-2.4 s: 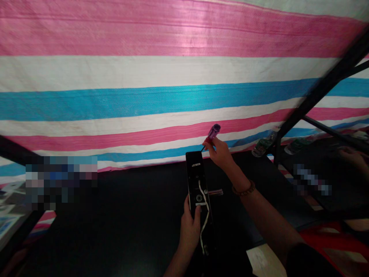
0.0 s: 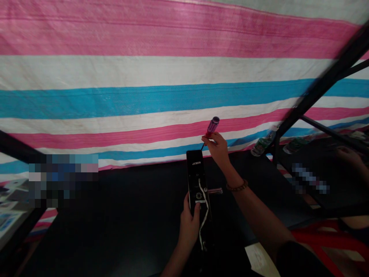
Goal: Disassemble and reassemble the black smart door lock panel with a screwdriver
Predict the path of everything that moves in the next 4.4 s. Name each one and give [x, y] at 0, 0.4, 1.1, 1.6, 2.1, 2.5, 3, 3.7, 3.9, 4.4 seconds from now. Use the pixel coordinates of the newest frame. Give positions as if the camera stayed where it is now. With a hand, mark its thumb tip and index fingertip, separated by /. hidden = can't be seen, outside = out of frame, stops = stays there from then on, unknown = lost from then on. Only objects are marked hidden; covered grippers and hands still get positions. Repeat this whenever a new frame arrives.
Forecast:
purple-handled screwdriver: [209, 134] [209, 134] [205, 146] [212, 139] [208, 134] [209, 136] [217, 135] [230, 154] [231, 158] [229, 163]
left hand: [197, 202]/[191, 193] [196, 202]/[191, 193] [196, 201]/[190, 192] [196, 203]/[190, 193] [197, 203]/[191, 193] [196, 203]/[191, 193] [196, 202]/[190, 192] [190, 177]/[188, 168] [193, 179]/[193, 175] [190, 183]/[190, 181]
right hand: [203, 138]/[203, 139] [203, 139]/[203, 139] [203, 146]/[199, 149] [201, 143]/[199, 146] [203, 143]/[200, 142] [201, 142]/[203, 142] [211, 141]/[207, 140] [226, 154]/[224, 154] [227, 159]/[224, 159] [226, 163]/[223, 164]

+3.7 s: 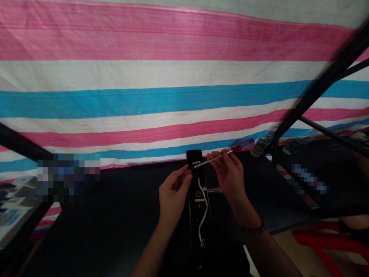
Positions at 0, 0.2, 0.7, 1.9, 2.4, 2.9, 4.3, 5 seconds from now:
purple-handled screwdriver: [227, 152] [228, 157] [227, 161] [230, 184] [230, 184] [230, 184] hidden hidden
long black lock back plate: [199, 198] [199, 198] [199, 198] [199, 198] [211, 196] [286, 200] [238, 208] [240, 206]
small metal plate with round hole: hidden hidden hidden hidden hidden [201, 199] [197, 198] [175, 216]
left hand: [189, 175]/[187, 166] [192, 177]/[191, 173] [189, 181]/[189, 179] [191, 209]/[191, 199] [192, 212]/[190, 198] [198, 197]/[199, 190] [198, 194]/[199, 190] [156, 208]/[154, 206]
right hand: [224, 153]/[222, 153] [224, 157]/[222, 157] [223, 162]/[221, 162] [196, 177]/[193, 172] [208, 195]/[203, 191] [296, 176]/[286, 164] [227, 181]/[224, 180] [233, 177]/[231, 174]

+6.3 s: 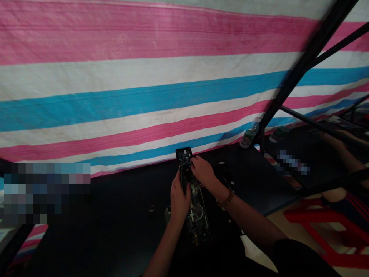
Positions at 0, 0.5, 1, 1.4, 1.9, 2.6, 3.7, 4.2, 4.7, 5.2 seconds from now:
white connector cable: [211, 198] [214, 199] [211, 188] [209, 207] [209, 207] [209, 207] hidden hidden hidden hidden
thin dark wire: hidden hidden hidden hidden hidden hidden [159, 198] [160, 197] [159, 202] [165, 208]
left hand: [187, 183]/[179, 171] [189, 186]/[179, 175] [187, 198]/[182, 188] [187, 200]/[183, 190] [188, 201]/[183, 190] [186, 203]/[184, 195] [185, 208]/[183, 198] [160, 188]/[158, 186] [157, 188]/[154, 188] [163, 197]/[159, 200]
right hand: [192, 165]/[191, 165] [193, 164]/[191, 166] [202, 161]/[199, 157] [183, 170]/[179, 164] [176, 167]/[172, 167] [185, 179]/[182, 180] [194, 197]/[191, 194] [208, 194]/[203, 192] [208, 207]/[202, 203] [186, 199]/[182, 192]

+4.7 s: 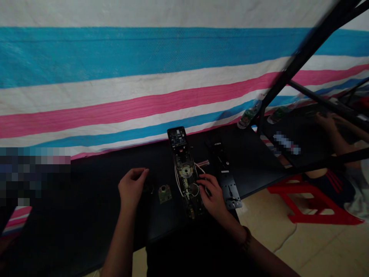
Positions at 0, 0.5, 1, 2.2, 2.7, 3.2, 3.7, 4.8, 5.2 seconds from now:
thin dark wire: [152, 183] [157, 190] [186, 192] [176, 165] [175, 164] hidden hidden hidden hidden
left hand: [148, 170]/[146, 170] [154, 179]/[150, 182] [187, 189]/[183, 193] [188, 176]/[180, 163] [188, 176]/[181, 164] stops
right hand: [202, 187]/[197, 183] [180, 181]/[175, 174] [186, 194]/[180, 187] [173, 143]/[171, 143] stops

